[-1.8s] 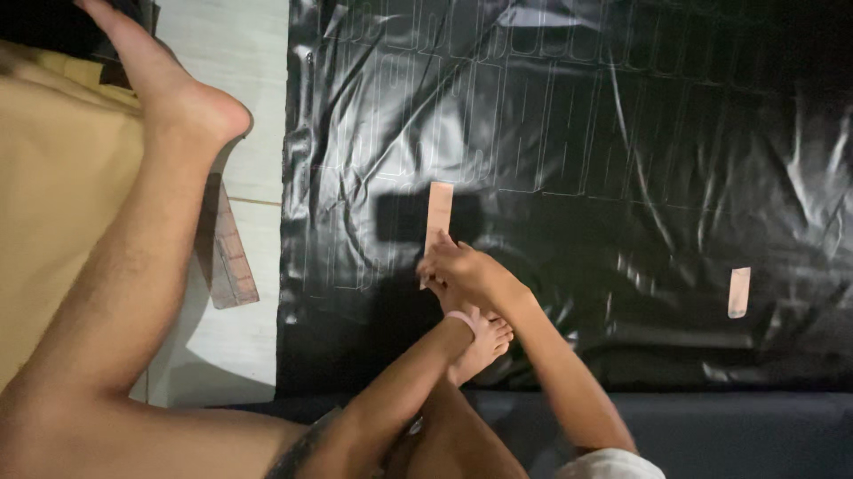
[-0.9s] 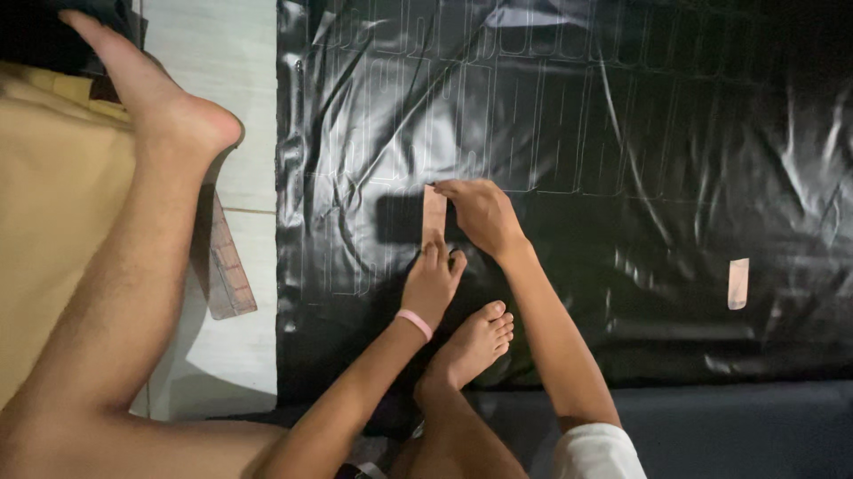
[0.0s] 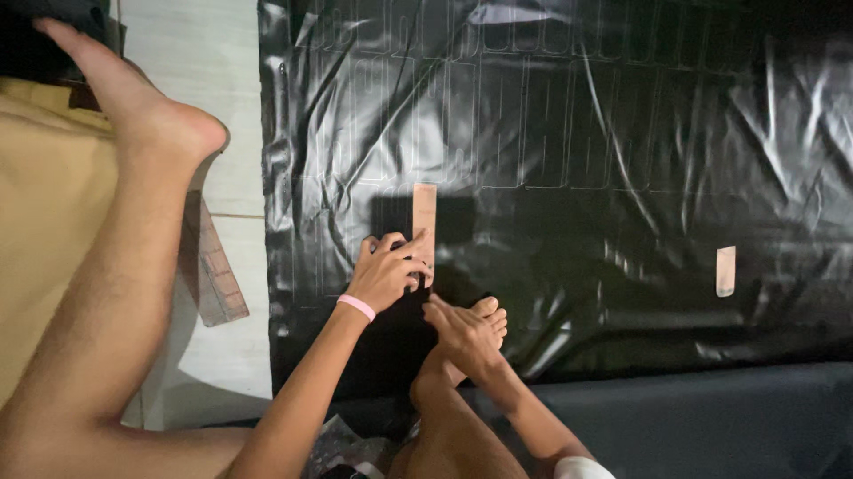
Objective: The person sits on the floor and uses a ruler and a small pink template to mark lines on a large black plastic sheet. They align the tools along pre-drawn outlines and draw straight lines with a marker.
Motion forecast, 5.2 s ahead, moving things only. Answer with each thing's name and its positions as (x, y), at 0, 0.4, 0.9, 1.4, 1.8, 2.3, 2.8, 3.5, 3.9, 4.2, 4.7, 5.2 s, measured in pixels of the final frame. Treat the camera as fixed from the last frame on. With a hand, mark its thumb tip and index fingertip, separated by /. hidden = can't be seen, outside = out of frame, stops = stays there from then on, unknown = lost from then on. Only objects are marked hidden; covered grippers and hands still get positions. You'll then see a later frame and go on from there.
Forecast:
long pink notched template: (424, 236) (423, 235) (420, 234) (421, 232) (421, 233) (421, 233) (420, 233) (422, 232) (352, 223) (388, 238) (449, 243) (451, 239)
thin dark marker pen: (432, 298) (434, 300) (425, 295) (432, 287) (437, 281) (439, 270) (435, 269) (423, 270) (454, 265) hidden hidden hidden
left hand: (409, 282)/(422, 279) (408, 285)/(421, 280) (407, 285)/(419, 278) (406, 285)/(420, 260) (404, 284)/(424, 258) (407, 289)/(423, 254) (406, 287)/(421, 255) (408, 286)/(424, 257) (395, 266)/(396, 239) (403, 236)/(386, 229) (436, 282)/(434, 226) (438, 285)/(440, 225)
right hand: (441, 317)/(430, 303) (452, 317)/(436, 297) (441, 305)/(426, 294) (447, 292)/(433, 284) (452, 293)/(443, 282) (455, 281)/(444, 272) (454, 282)/(438, 272) (440, 278)/(425, 273) (475, 279)/(466, 275) (516, 281)/(508, 280) (454, 297)/(462, 247) (451, 291)/(463, 243)

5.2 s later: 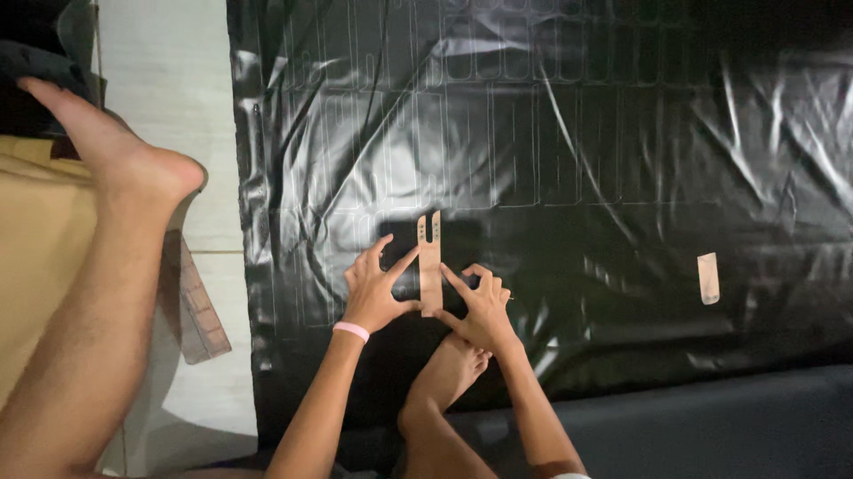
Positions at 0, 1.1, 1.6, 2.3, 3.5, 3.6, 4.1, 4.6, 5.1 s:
thin dark marker pen: hidden hidden hidden (437, 213) hidden hidden (440, 318) (446, 236) (446, 223)
left hand: (421, 312)/(419, 252) (420, 299)/(421, 262) (446, 314)/(445, 299) (439, 274)/(433, 259) (424, 310)/(433, 236) (424, 309)/(433, 236) (425, 307)/(433, 237) (422, 301)/(432, 255) (422, 305)/(433, 251)
right hand: (435, 317)/(442, 269) (438, 315)/(448, 269) (431, 317)/(422, 315) (457, 225)/(438, 217) (462, 246)/(448, 232) (461, 286)/(446, 265) (466, 330)/(453, 320) (465, 242)/(455, 235) (464, 231)/(453, 222)

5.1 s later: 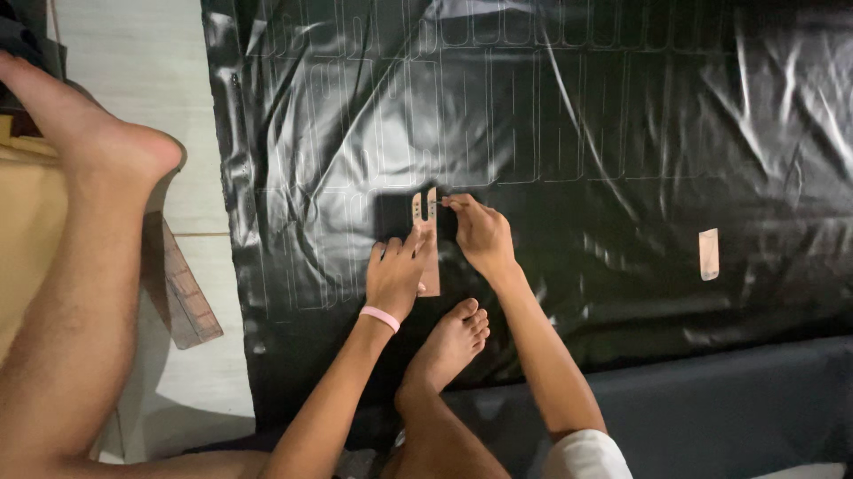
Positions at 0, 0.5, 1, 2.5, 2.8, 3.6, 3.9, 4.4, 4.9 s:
long pink notched template: (428, 243) (428, 243) (415, 254) (455, 242) (454, 241) stops
thin dark marker pen: (443, 202) (432, 207) hidden hidden hidden hidden hidden (454, 190) (479, 193)
left hand: (418, 286)/(429, 231) (418, 285)/(431, 233) (417, 277)/(417, 236) (447, 291)/(445, 229) (447, 293)/(444, 230) (475, 292)/(470, 273) (462, 287)/(471, 260) (470, 269)/(471, 248) (471, 266)/(466, 258)
right hand: (462, 210)/(451, 202) (445, 216)/(432, 210) (478, 203)/(465, 198) (464, 291)/(470, 249) (464, 290)/(469, 247) (460, 301)/(447, 290) (456, 270)/(449, 265) (476, 200)/(464, 192) (492, 203)/(480, 193)

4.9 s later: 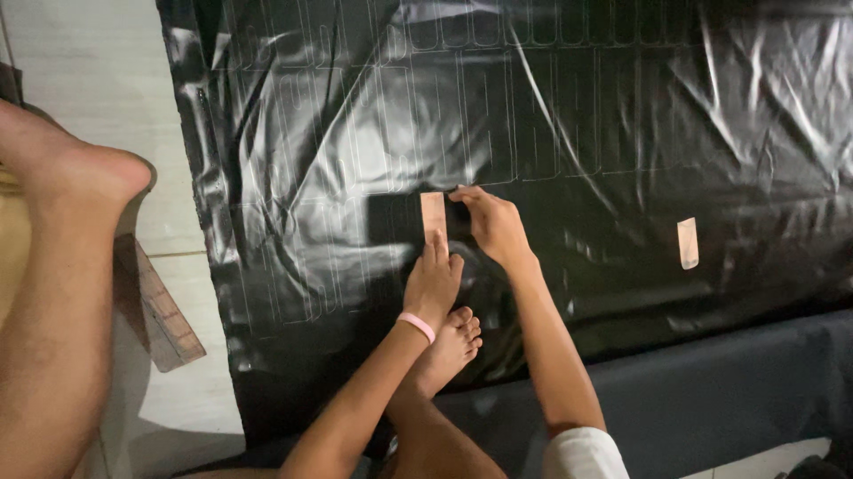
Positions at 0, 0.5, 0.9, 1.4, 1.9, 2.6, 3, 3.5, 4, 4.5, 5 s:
thin dark marker pen: (452, 194) (453, 194) (460, 232) (451, 294) (455, 301) (458, 269) (468, 279) (467, 274) (459, 267) (453, 273) (450, 272)
left hand: (451, 267)/(446, 259) (450, 266)/(446, 262) (436, 284)/(446, 274) (437, 284)/(446, 276) (436, 285)/(446, 276) (434, 288)/(448, 256) (433, 286)/(445, 263) stops
right hand: (466, 203)/(453, 194) (471, 202)/(460, 193) (477, 253)/(466, 234) (456, 311)/(452, 303) (473, 320)/(459, 301) (470, 288)/(462, 274) (479, 295)/(472, 283) (482, 282)/(473, 276) (476, 273)/(465, 270) (462, 277)/(453, 274) (461, 276)/(451, 273)

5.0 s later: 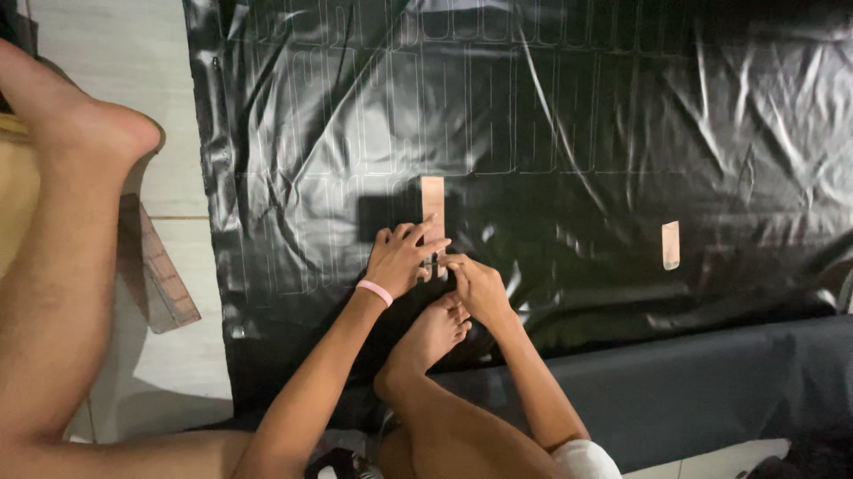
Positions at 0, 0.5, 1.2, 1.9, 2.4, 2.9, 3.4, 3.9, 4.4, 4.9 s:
long pink notched template: (433, 228) (391, 245) (470, 227) stops
thin dark marker pen: (444, 259) (486, 261) hidden hidden hidden hidden hidden (470, 177) (482, 195) (484, 176)
left hand: (422, 270)/(444, 242) (409, 248)/(391, 226) (454, 271)/(450, 216) (458, 270)/(455, 213) (459, 269)/(454, 212) (464, 266)/(471, 241) (468, 277)/(476, 251) (463, 235)/(462, 213) (461, 266)/(463, 202) (456, 264)/(467, 190)
right hand: (454, 264)/(444, 260) (514, 267)/(501, 266) (469, 277)/(486, 230) (471, 280)/(479, 234) (469, 277)/(477, 232) (495, 232)/(492, 224) (473, 251)/(468, 250) (487, 188)/(477, 181) (498, 205)/(482, 196) (495, 180)/(489, 174)

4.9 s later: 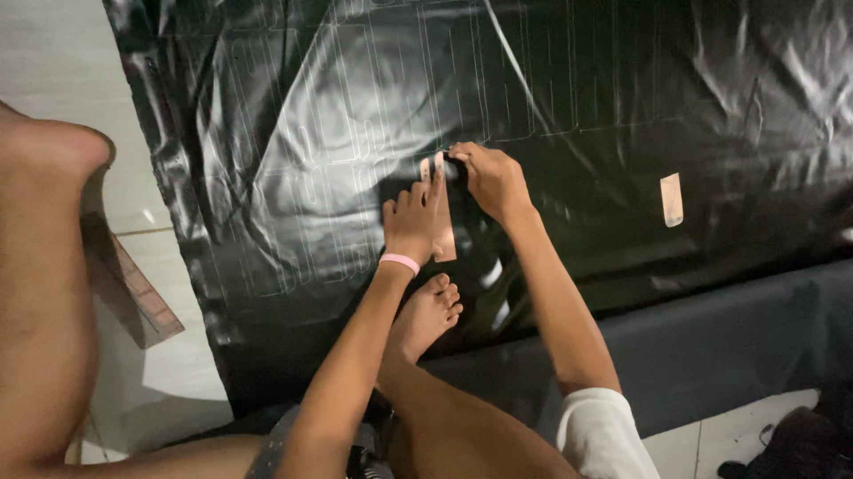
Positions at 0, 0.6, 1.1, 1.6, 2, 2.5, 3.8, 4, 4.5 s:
long pink notched template: (440, 208) (442, 205) (437, 206) (436, 205) (435, 205) (436, 205) (474, 204) (472, 201) (466, 201)
thin dark marker pen: (450, 154) (459, 210) (466, 252) (446, 178) (448, 168) (437, 170) hidden hidden hidden
left hand: (436, 250)/(438, 171) (437, 241)/(442, 168) (433, 246)/(436, 171) (427, 229)/(436, 199) (429, 235)/(437, 196) (430, 247)/(436, 198) (452, 229)/(439, 191) (462, 247)/(451, 185) (460, 246)/(453, 184)
right hand: (462, 158)/(455, 152) (481, 259)/(462, 246) (486, 256)/(474, 253) (472, 184)/(459, 178) (469, 167)/(458, 165) (456, 174)/(444, 172) (490, 243)/(501, 204) (476, 249)/(487, 198) (474, 243)/(480, 201)

